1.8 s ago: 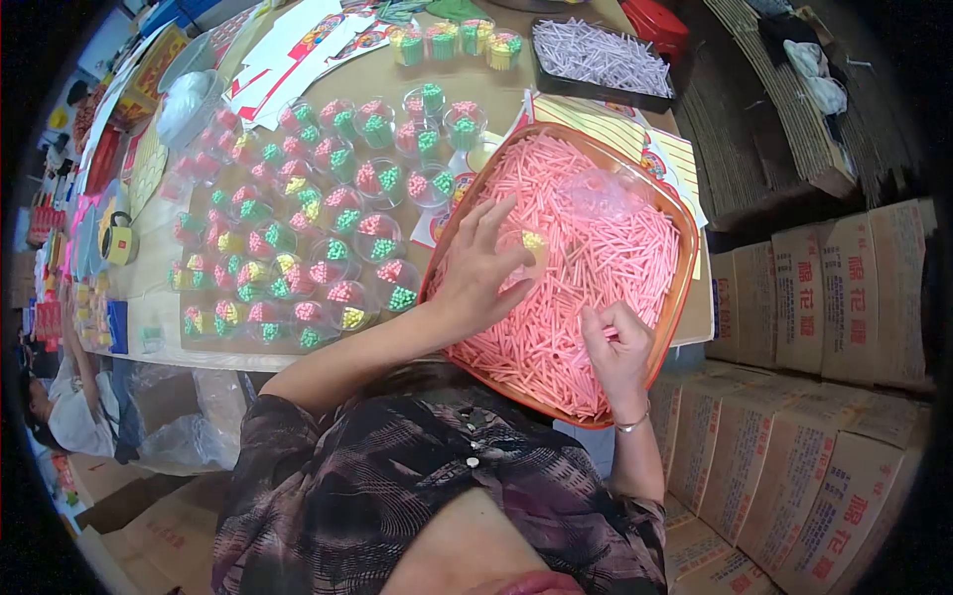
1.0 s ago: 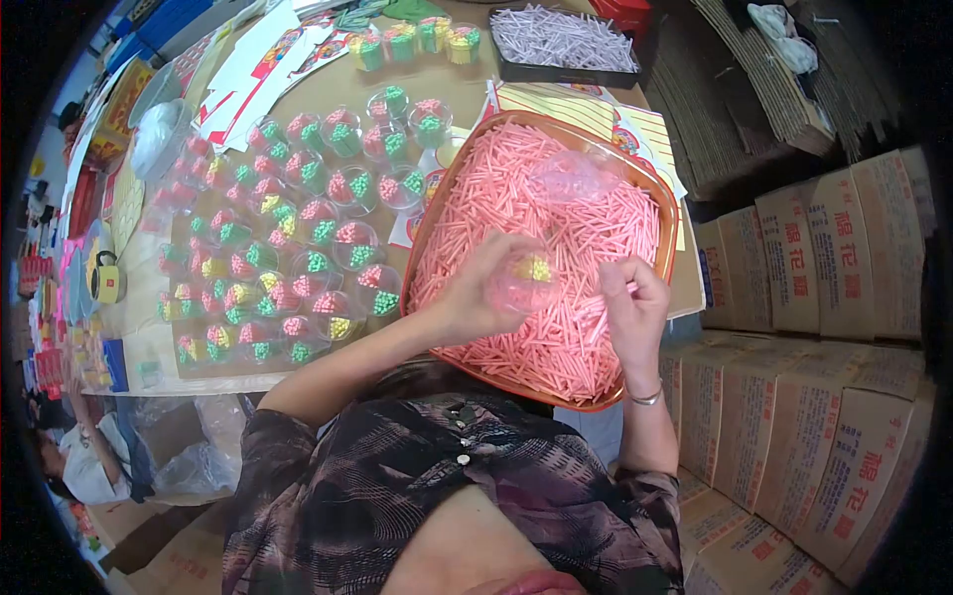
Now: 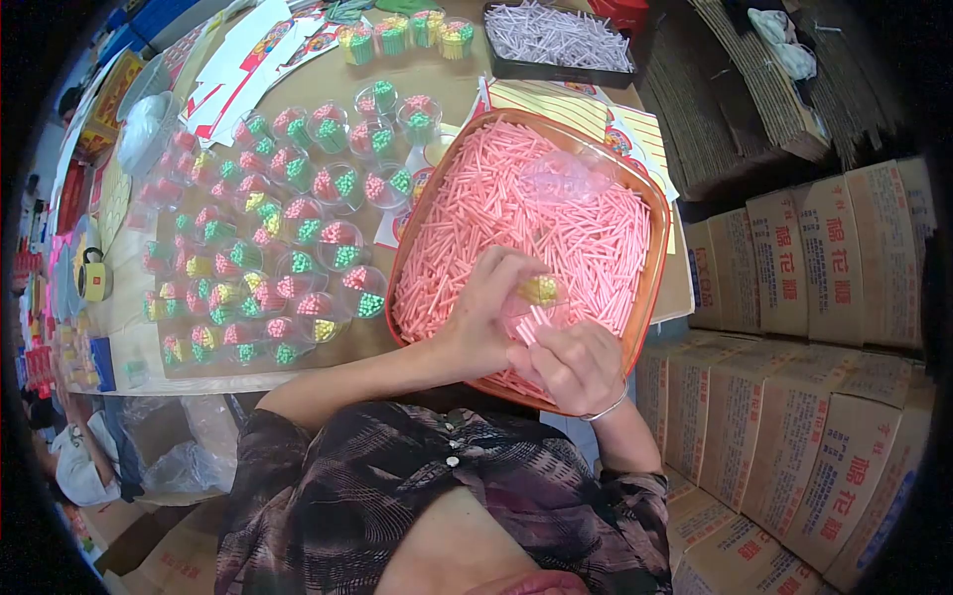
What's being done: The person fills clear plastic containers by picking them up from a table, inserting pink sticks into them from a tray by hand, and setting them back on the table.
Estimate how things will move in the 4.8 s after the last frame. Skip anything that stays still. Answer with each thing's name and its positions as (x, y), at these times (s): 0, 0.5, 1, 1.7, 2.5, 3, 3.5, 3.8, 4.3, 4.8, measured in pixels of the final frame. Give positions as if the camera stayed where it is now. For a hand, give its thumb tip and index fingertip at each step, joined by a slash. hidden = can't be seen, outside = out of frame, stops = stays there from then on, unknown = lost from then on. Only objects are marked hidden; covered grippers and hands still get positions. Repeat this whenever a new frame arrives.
clear plastic cup with yellow sticks: (533, 302) (534, 298) (526, 300) (499, 282) (476, 257) (476, 257) (476, 257) (476, 257) (476, 257) (485, 258)
bunch of pink sticks: (535, 327) (530, 322) (518, 316) (487, 299) (467, 265) (467, 265) (467, 265) (467, 265) (467, 265) (474, 270)
small bunch of pink sticks: hidden hidden hidden hidden (540, 321) (537, 320) (534, 318) (529, 329) (519, 320) (529, 314)
left hand: (534, 333)/(547, 272) (537, 329)/(544, 266) (530, 332)/(534, 266) (503, 305)/(506, 242) (514, 329)/(518, 300) (515, 312)/(521, 326) (523, 322)/(532, 330) (517, 319)/(525, 323) (508, 325)/(518, 309) (487, 292)/(482, 231)
right hand: (516, 342)/(532, 345) (508, 334)/(526, 333) (545, 325)/(573, 297) (561, 319)/(563, 310) (541, 331)/(534, 318) (530, 329)/(526, 301) (527, 344)/(527, 300) (522, 343)/(521, 305) (524, 338)/(522, 319) (549, 321)/(544, 311)

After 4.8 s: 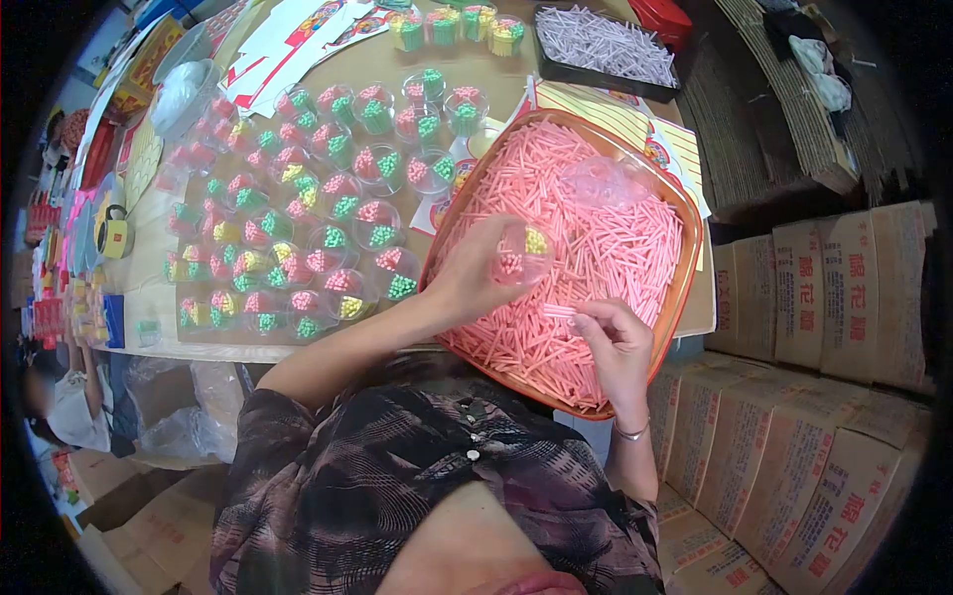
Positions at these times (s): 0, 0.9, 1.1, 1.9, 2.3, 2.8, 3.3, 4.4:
clear plastic cup with yellow sticks: (523, 253) (544, 275) (549, 282) (515, 252) (515, 244) (491, 264) (314, 315) (145, 331)
bunch of pink sticks: (511, 263) (525, 290) (530, 299) (505, 263) (500, 270) (493, 281) (316, 333) (152, 333)
small bunch of pink sticks: (561, 312) (549, 299) (544, 301) hidden hidden hidden hidden hidden
left hand: (521, 287)/(522, 226) (541, 306)/(549, 243) (541, 304)/(555, 249) (513, 278)/(517, 225) (513, 273)/(517, 222) (490, 292)/(489, 232) (344, 336)/(304, 282) (157, 318)/(137, 335)
right hand: (580, 321)/(577, 310) (560, 327)/(558, 309) (556, 324)/(556, 296) (595, 300)/(606, 275) (564, 321)/(588, 276) (558, 322)/(579, 284) (561, 314)/(575, 285) (559, 307)/(579, 280)

